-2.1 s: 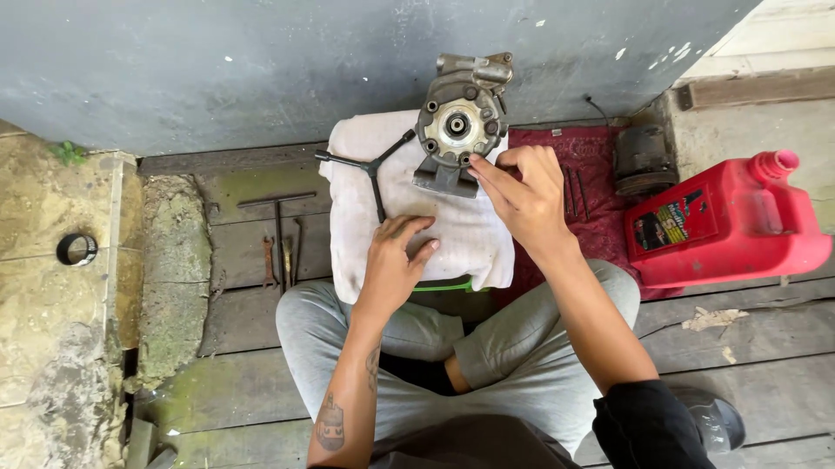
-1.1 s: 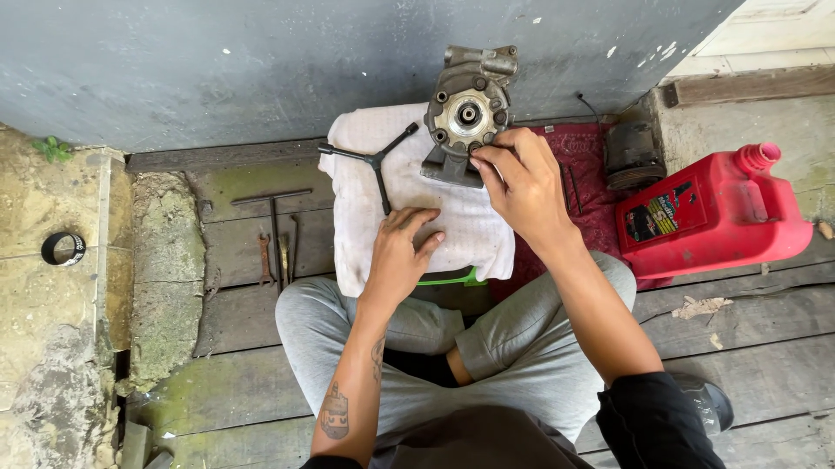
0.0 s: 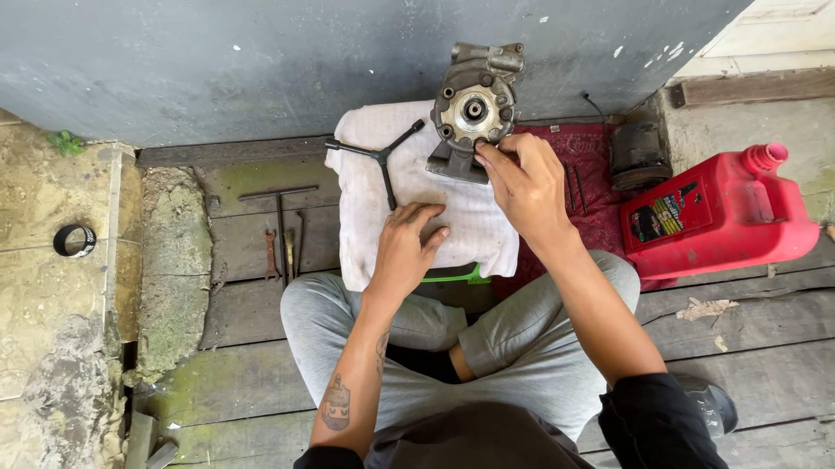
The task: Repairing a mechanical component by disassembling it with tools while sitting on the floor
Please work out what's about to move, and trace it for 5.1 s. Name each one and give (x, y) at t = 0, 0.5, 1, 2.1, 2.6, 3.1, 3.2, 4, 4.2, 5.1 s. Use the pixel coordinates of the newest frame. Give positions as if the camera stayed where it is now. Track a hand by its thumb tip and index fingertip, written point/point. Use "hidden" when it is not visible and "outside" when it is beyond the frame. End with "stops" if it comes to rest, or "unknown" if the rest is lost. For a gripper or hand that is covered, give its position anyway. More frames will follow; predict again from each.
small metal washer: (479, 145) (531, 153) (591, 137) (587, 175) (580, 177) (587, 191) hidden hidden hidden hidden
right hand: (482, 149)/(475, 145) (539, 150)/(543, 139) (597, 146)/(607, 136) (588, 173)/(593, 169) (584, 176)/(590, 173) (599, 182)/(599, 182) (602, 175)/(603, 173) (439, 96)/(436, 72) (453, 74)/(440, 61) (456, 75)/(436, 79)

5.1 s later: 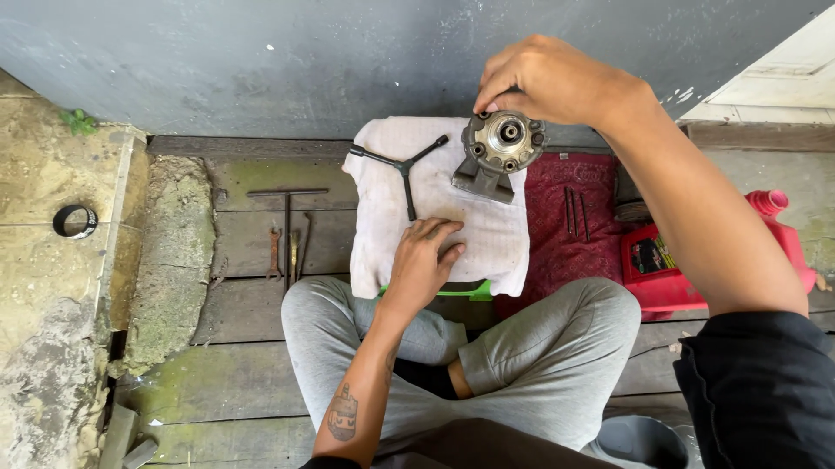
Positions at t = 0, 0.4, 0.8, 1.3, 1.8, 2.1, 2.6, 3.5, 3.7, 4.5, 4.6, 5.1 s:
small metal washer: (481, 113) (483, 113) (486, 113) (483, 112) (483, 114) (480, 114) (484, 96) (542, 235) (549, 237) (605, 205) (622, 194) (605, 208)
left hand: (461, 250)/(461, 227) (461, 250)/(461, 227) (462, 250)/(462, 227) (460, 250)/(460, 227) (460, 250)/(460, 227) (460, 251)/(460, 227) (459, 250)/(460, 226) (539, 250)/(546, 227) (550, 246)/(557, 231) (515, 234)/(518, 225) (498, 230)/(502, 221) (488, 226)/(490, 215)
right hand: (498, 106)/(480, 107) (503, 106)/(485, 107) (501, 103)/(487, 106) (501, 100)/(488, 105) (496, 111)/(489, 108) (495, 112)/(486, 109) (492, 99)/(479, 79) (539, 244)/(547, 227) (543, 246)/(554, 228) (607, 210)/(614, 197) (624, 202)/(629, 192) (607, 210)/(610, 203)

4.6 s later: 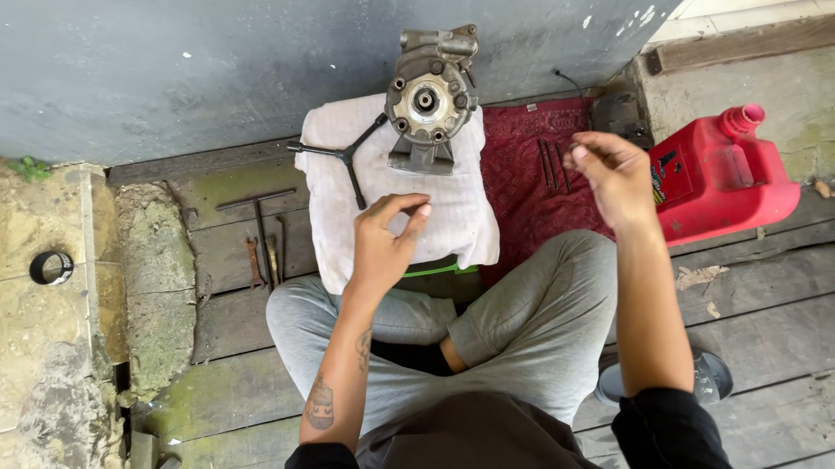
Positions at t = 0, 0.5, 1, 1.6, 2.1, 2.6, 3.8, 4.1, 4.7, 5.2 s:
small metal washer: (571, 146) (581, 158) (570, 174) (572, 172) (564, 173) hidden hidden hidden hidden hidden
left hand: (429, 211)/(431, 202) (425, 208)/(425, 196) (445, 218)/(429, 193) (443, 218)/(426, 192) (442, 221)/(425, 195) (442, 220)/(424, 194) (444, 227)/(425, 199) stops
right hand: (575, 154)/(579, 142) (582, 160)/(585, 153) (571, 168)/(575, 163) (578, 168)/(573, 170) (569, 168)/(572, 172) (575, 166)/(580, 166) (426, 134)/(420, 138) (427, 134)/(422, 134) (430, 130)/(432, 135) (427, 126)/(435, 141)

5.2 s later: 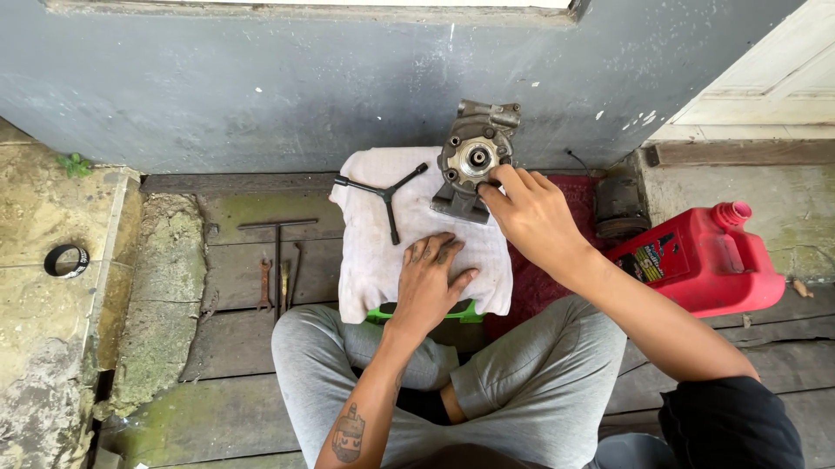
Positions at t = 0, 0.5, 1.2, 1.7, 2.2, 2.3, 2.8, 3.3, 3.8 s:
small metal washer: (480, 188) (478, 185) (482, 190) (488, 210) (501, 221) (499, 224) (484, 248) (481, 251) (487, 255)
left hand: (477, 273)/(462, 244) (477, 272)/(461, 245) (477, 273)/(461, 245) (474, 275)/(460, 245) (471, 271)/(457, 244) (471, 271)/(457, 244) (471, 270)/(458, 244) (480, 361)/(474, 355) (447, 342)/(429, 341)
right hand: (487, 182)/(490, 196) (489, 194)/(483, 185) (489, 198)/(490, 189) (493, 211)/(490, 204) (506, 220)/(504, 216) (503, 221)/(501, 218) (491, 249)/(487, 247) (489, 253)/(485, 253) (492, 256)/(490, 257)

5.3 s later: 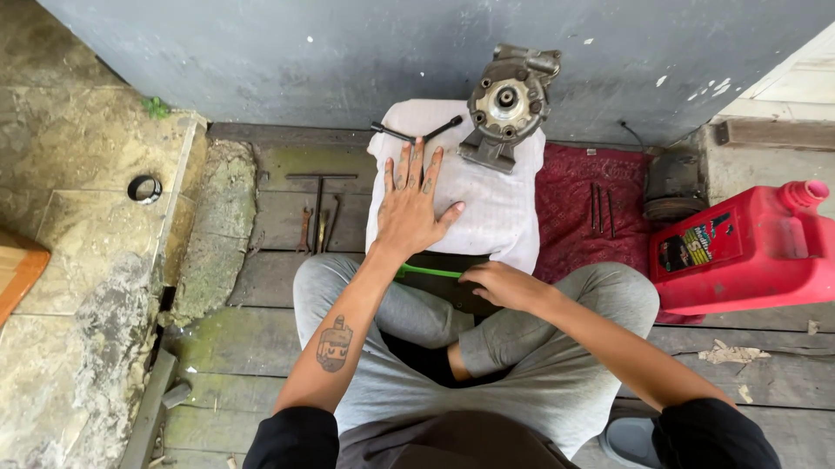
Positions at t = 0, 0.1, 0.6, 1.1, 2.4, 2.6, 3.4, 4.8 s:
small metal washer: hidden hidden hidden hidden (466, 244) (477, 204) (465, 201) (496, 184)
left hand: (463, 205)/(438, 147) (461, 205)/(437, 147) (458, 202)/(433, 146) (464, 198)/(438, 144) (462, 198)/(436, 149) (464, 199)/(437, 151) (461, 209)/(436, 158) (496, 190)/(493, 184)
right hand: (475, 289)/(463, 280) (475, 290)/(461, 276) (462, 304)/(449, 295) (442, 291)/(441, 279) (472, 249)/(467, 244) (478, 211)/(478, 199) (464, 210)/(468, 195) (499, 190)/(519, 173)

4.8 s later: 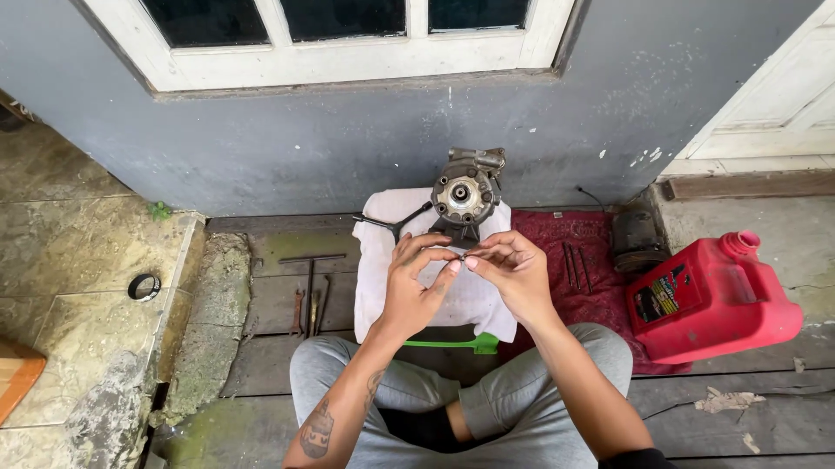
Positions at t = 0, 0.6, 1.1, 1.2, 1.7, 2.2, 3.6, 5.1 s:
black Y-shaped socket wrench: (395, 227) (395, 227) (395, 227) (395, 227) (395, 227) (395, 227) (393, 226) (377, 224)
small metal washer: (462, 258) (464, 260) (546, 234) (578, 232) (612, 277) (592, 276) hidden hidden
left hand: (461, 264)/(457, 260) (464, 266)/(460, 268) (429, 264)/(430, 259) (420, 264)/(419, 260) (414, 259)/(411, 255) (417, 262)/(412, 255) (409, 235)/(379, 232) (427, 205)/(398, 204)
right hand: (466, 262)/(482, 246) (471, 269)/(468, 256) (544, 241)/(549, 229) (576, 238)/(582, 228) (611, 278)/(618, 271) (591, 278)/(598, 274) (479, 249)/(491, 220) (422, 224)/(432, 192)

